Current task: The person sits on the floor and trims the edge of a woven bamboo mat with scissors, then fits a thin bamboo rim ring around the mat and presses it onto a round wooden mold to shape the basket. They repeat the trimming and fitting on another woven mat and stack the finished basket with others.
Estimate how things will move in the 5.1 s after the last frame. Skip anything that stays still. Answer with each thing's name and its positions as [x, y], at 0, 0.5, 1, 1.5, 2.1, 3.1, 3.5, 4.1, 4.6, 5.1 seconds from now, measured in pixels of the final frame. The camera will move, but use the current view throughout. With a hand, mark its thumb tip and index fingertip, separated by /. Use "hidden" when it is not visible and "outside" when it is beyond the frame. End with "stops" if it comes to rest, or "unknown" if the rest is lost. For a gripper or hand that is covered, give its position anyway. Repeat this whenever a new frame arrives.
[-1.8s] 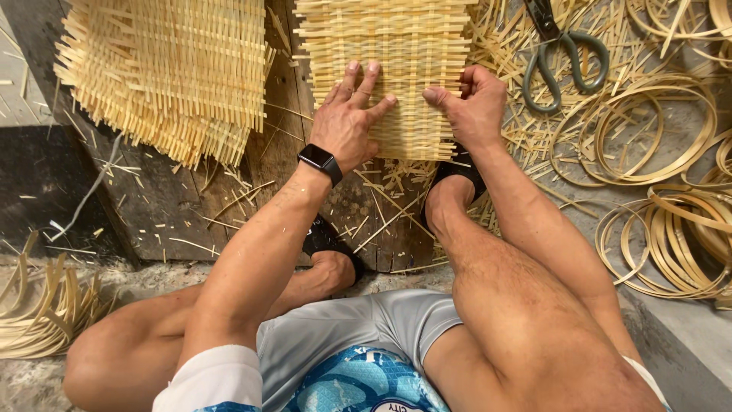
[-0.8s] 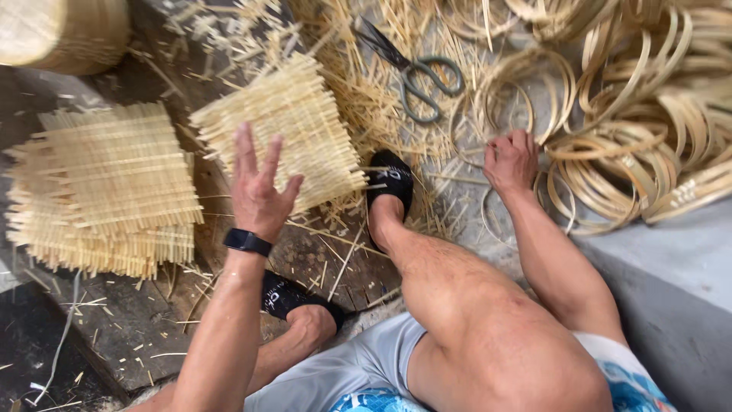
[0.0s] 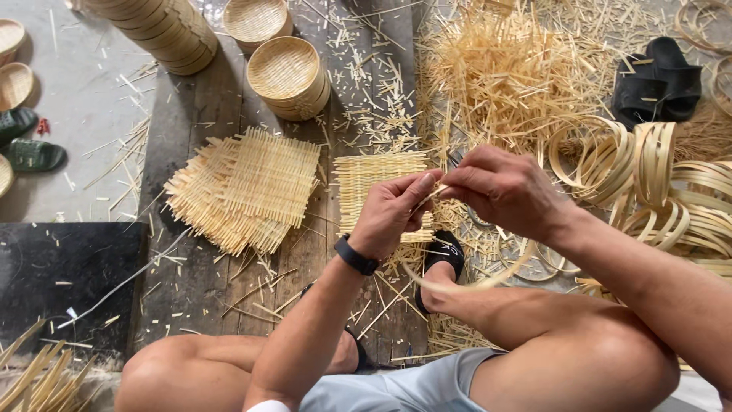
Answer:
thin bamboo rim ring: [469, 235] [444, 270] [393, 158] [396, 217] [387, 203] [384, 203] [383, 204] [384, 205] [387, 196] [383, 196]
left hand: [422, 177]/[441, 180] [387, 167]/[388, 216] [324, 146]/[345, 159] [369, 163]/[361, 182] [332, 160]/[335, 182] [348, 208]/[343, 202] [347, 210]/[345, 204] [351, 210]/[349, 205] [391, 177]/[389, 166] [387, 176]/[388, 178]
right hand: [443, 198]/[443, 179] [412, 219]/[416, 217] [479, 132]/[449, 147] [437, 169]/[432, 192] [443, 166]/[421, 180] [419, 202]/[420, 196] [417, 199]/[420, 199] [420, 203]/[423, 199] [377, 256]/[368, 210] [385, 185]/[394, 173]

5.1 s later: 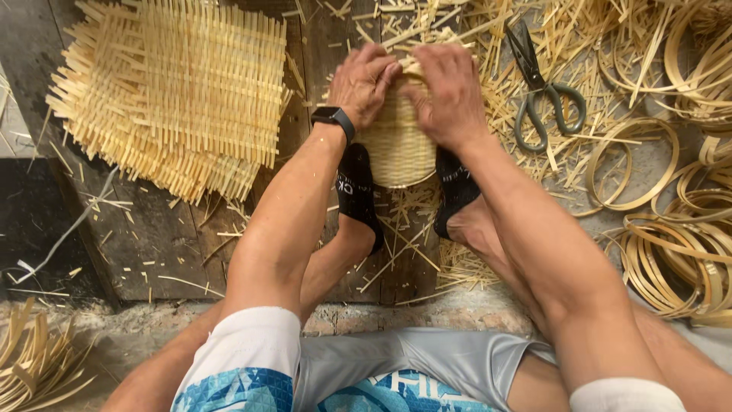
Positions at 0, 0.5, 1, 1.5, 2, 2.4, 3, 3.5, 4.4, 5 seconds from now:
woven bamboo mat: [398, 128] [403, 127] [414, 142] [401, 141] [415, 141] [412, 140] [415, 140] [420, 139] stops
thin bamboo rim ring: [398, 126] [401, 127] [402, 133] [395, 141] [408, 140] [405, 139] [408, 144] [413, 140] stops
round wooden mold: hidden hidden [404, 127] [396, 139] [411, 137] [409, 139] [412, 146] [415, 140] stops
large grey-handled scissors: [540, 92] [540, 92] [540, 92] [546, 102] [507, 136] [500, 121] [489, 118] [496, 120] [492, 122] [494, 114]
left hand: [402, 61]/[402, 59] [415, 102]/[394, 70] [406, 173]/[404, 159] [428, 165]/[412, 107] [430, 176]/[416, 108] [430, 169]/[412, 107] [404, 189]/[441, 129] [421, 178]/[435, 119] [422, 176]/[425, 111] [438, 173]/[431, 105]
right hand: [400, 86]/[415, 59] [478, 32]/[463, 48] [554, 126]/[559, 125] [520, 130]/[535, 115] [483, 150]/[514, 128] [501, 121]/[518, 115] [493, 125]/[507, 109] [504, 114]/[518, 116] [504, 123]/[520, 122] [488, 124]/[525, 113]

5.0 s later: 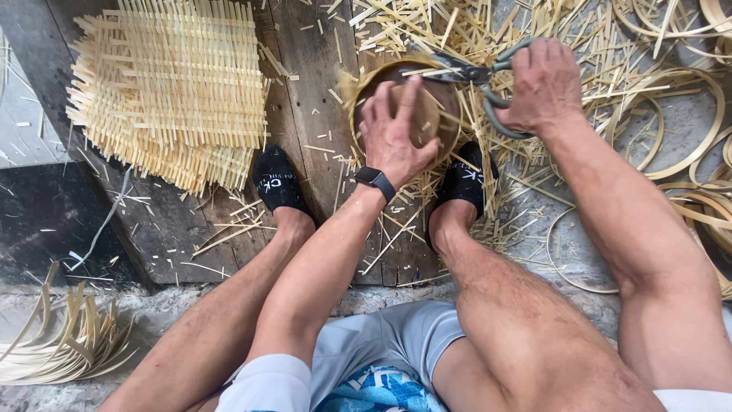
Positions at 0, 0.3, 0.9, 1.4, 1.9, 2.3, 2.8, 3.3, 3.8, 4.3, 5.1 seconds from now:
woven bamboo mat: [406, 114] [402, 116] [398, 114] [394, 112] [392, 108] [394, 109] [396, 109] [421, 110] [420, 110] [417, 108] [397, 90]
thin bamboo rim ring: [406, 114] [402, 116] [398, 114] [394, 112] [392, 108] [394, 109] [396, 109] [421, 110] [420, 110] [417, 108] [403, 90]
round wooden mold: [408, 116] [405, 117] [400, 114] [395, 112] [396, 108] [394, 111] [396, 113] [420, 116] [420, 113] [415, 110] [422, 113]
large grey-handled scissors: [485, 76] [494, 87] [470, 78] [472, 77] [482, 82] [535, 53] [544, 51] stops
left hand: [436, 147]/[418, 74] [415, 159]/[432, 89] [428, 143]/[419, 75] [396, 154]/[436, 99] [415, 150]/[425, 88] [354, 90]/[326, 85] [359, 111]/[348, 95] [391, 82]/[381, 67] [371, 81]/[355, 73] [384, 141]/[382, 143] [372, 111]/[373, 85]
right hand: [491, 89]/[532, 71] [518, 85]/[537, 84] [483, 91]/[518, 72] [494, 79]/[517, 77] [502, 78]/[524, 81] [510, 80]/[571, 31] [524, 52]/[557, 35] [448, 71]/[453, 63] [461, 95]/[474, 87] [463, 121]/[465, 121] [418, 147]/[456, 91]

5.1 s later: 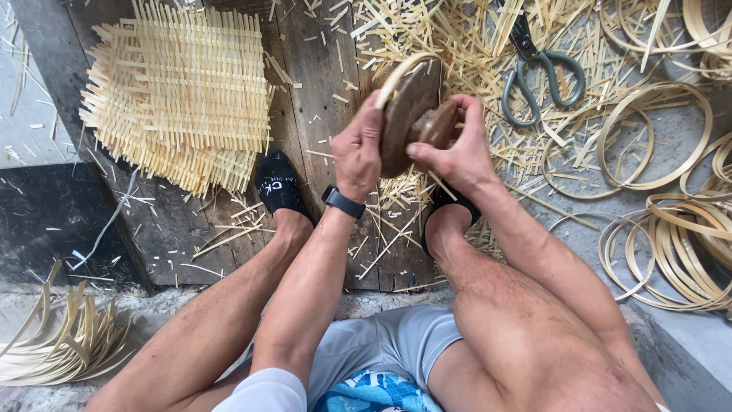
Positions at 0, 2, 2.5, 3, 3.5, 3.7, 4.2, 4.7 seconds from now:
woven bamboo mat: [395, 97] hidden outside stops
thin bamboo rim ring: [400, 97] hidden outside stops
round wooden mold: [420, 120] [527, 82] [392, 100] [390, 99] hidden hidden hidden hidden
woven bamboo mat: [204, 78] [204, 78] [204, 78] [175, 72] [392, 103] [388, 107] [388, 99] [385, 105]
right hand: [415, 152]/[453, 101] [515, 94]/[564, 43] [429, 108]/[426, 112] [442, 113]/[436, 120] [438, 103]/[441, 92] [436, 103]/[442, 94] [437, 100]/[445, 89] [432, 106]/[446, 96]

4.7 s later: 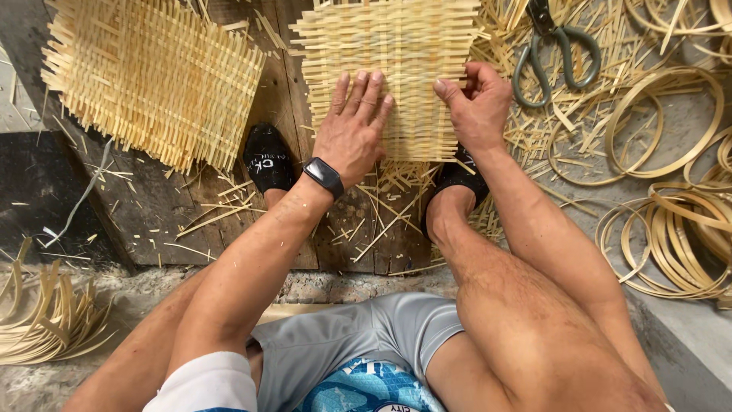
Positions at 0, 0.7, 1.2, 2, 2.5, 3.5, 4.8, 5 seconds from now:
thin bamboo rim ring: [665, 122] [668, 132] [609, 121] [475, 389] [450, 411] [383, 199] [396, 83] [391, 83]
left hand: [383, 153]/[391, 93] [389, 151]/[386, 96] [467, 77]/[466, 18] [389, 135]/[422, 147] [349, 76]/[386, 173] [300, 45]/[332, 81] [332, 56]/[329, 45] [338, 69]/[332, 53]
right hand: [439, 81]/[454, 71] [595, 147]/[614, 142] [640, 161]/[635, 148] [447, 179]/[474, 148] [399, 201]/[402, 189] [603, 49]/[530, 94] [469, 53]/[477, 43] [455, 62]/[461, 49]

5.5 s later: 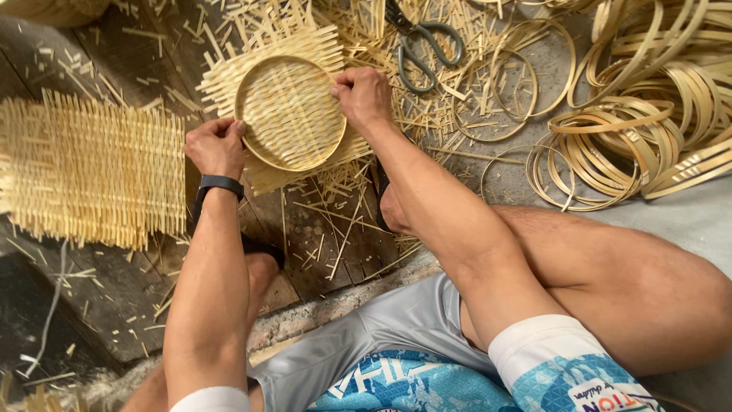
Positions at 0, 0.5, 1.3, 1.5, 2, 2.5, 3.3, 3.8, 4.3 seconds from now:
round wooden mold: hidden hidden hidden hidden hidden hidden [294, 122] [307, 107] [308, 107]
large grey-handled scissors: [416, 39] [416, 39] [416, 39] [416, 39] [416, 39] [416, 39] [408, 55] [415, 106] [373, 78]
woven bamboo mat: [286, 109] [286, 109] [294, 93] [296, 87] [290, 110] [292, 117] [297, 113] [306, 90] [293, 91]
thin bamboo rim ring: [291, 113] [292, 116] [297, 117] [301, 120] [296, 125] [295, 124] [293, 123] [306, 107] [306, 107]
left hand: [239, 124]/[233, 119] [243, 123]/[237, 122] [251, 90]/[241, 74] [272, 75]/[273, 65] [272, 71]/[273, 78] [287, 83]/[263, 72] [309, 139]/[258, 100] [333, 137]/[296, 72] [330, 138]/[302, 77]
right hand: [332, 86]/[333, 86] [331, 87]/[334, 87] [307, 163]/[279, 113] [292, 174]/[267, 130] [278, 65]/[296, 65] [314, 45]/[323, 45] [419, 88]/[432, 57] [406, 127]/[428, 118] [387, 95]/[401, 65]

